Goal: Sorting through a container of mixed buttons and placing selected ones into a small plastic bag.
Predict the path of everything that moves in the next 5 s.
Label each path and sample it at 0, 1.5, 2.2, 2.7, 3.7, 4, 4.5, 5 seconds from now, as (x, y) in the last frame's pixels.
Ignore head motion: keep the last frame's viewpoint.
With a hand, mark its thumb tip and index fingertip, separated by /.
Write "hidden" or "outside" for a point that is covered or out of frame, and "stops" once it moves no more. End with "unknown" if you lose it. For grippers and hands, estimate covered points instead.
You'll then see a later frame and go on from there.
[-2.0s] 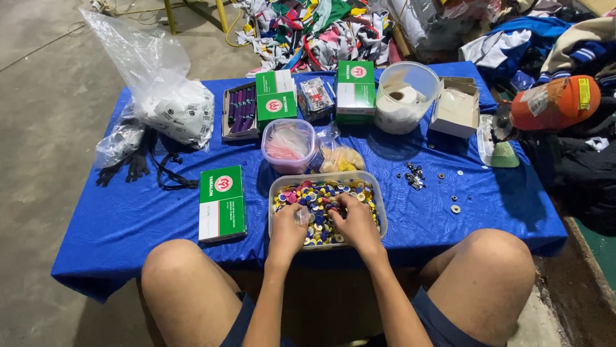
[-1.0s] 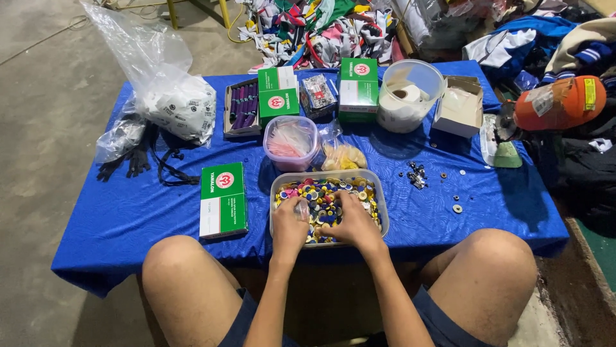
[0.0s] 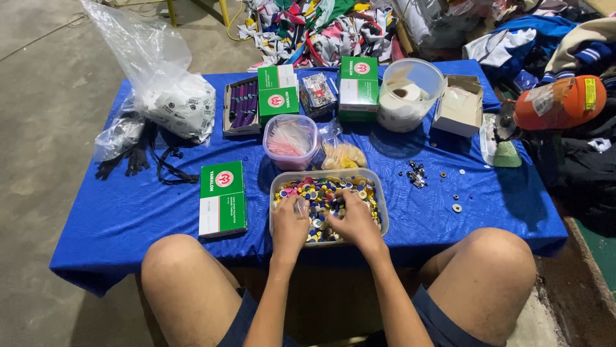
small clear zip bag of cream buttons: (300, 208) (300, 205) (303, 207) (306, 209) (252, 206) (244, 206) (255, 206) (270, 215)
left hand: (306, 203)/(304, 201) (303, 197)/(300, 190) (305, 209)/(309, 195) (310, 209)/(312, 196) (257, 189)/(272, 191) (252, 189)/(264, 190) (264, 190)/(267, 189) (263, 189)/(266, 186)
right hand: (325, 215)/(332, 197) (339, 208)/(315, 187) (348, 201)/(335, 196) (339, 217)/(332, 196) (300, 229)/(300, 196) (283, 240)/(278, 205) (328, 208)/(321, 199) (286, 233)/(286, 233)

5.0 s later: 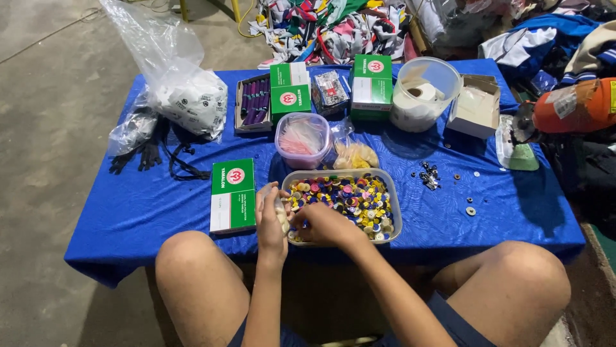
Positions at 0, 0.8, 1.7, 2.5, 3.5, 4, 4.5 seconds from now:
small clear zip bag of cream buttons: (281, 214) (314, 202) (323, 210) (271, 204) (277, 208) (306, 206) (319, 207)
left hand: (274, 188)/(277, 184) (335, 203)/(319, 184) (334, 222)/(329, 193) (251, 190)/(277, 192) (260, 187)/(284, 188) (317, 195)/(318, 191) (329, 204)/(332, 197)
right hand: (297, 232)/(297, 232) (339, 202)/(342, 195) (330, 205)/(334, 195) (324, 229)/(326, 214) (306, 216)/(305, 212) (323, 207)/(329, 201) (328, 198)/(327, 194)

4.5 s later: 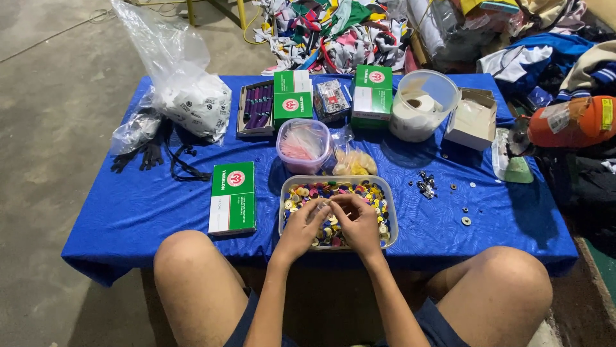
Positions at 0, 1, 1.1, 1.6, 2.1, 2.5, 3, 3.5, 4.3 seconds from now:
small clear zip bag of cream buttons: (321, 210) (317, 212) (318, 211) (275, 196) (270, 192) (274, 189) (277, 191) (275, 194) (280, 191)
left hand: (330, 207)/(334, 201) (332, 216)/(330, 209) (328, 219)/(329, 210) (278, 190)/(285, 185) (280, 189)/(283, 188) (283, 190)/(288, 190) (284, 191)/(290, 189) (270, 192)/(286, 190) (272, 189)/(293, 191)
right hand: (330, 202)/(329, 198) (331, 202)/(330, 203) (340, 197)/(334, 197) (324, 212)/(329, 192) (334, 198)/(332, 185) (323, 206)/(324, 195) (318, 209)/(315, 200) (306, 207)/(307, 191) (319, 214)/(317, 208)

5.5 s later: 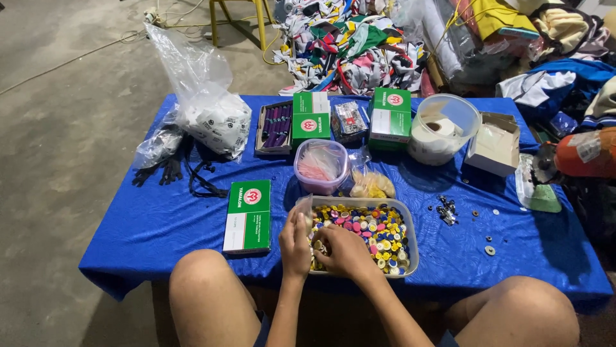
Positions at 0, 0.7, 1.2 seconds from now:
small clear zip bag of cream buttons: (304, 216) (291, 217) (309, 219)
left hand: (298, 214)/(307, 204) (282, 209)/(297, 203) (313, 215)/(320, 210)
right hand: (314, 256)/(317, 245) (308, 259)/(303, 252) (329, 238)/(330, 231)

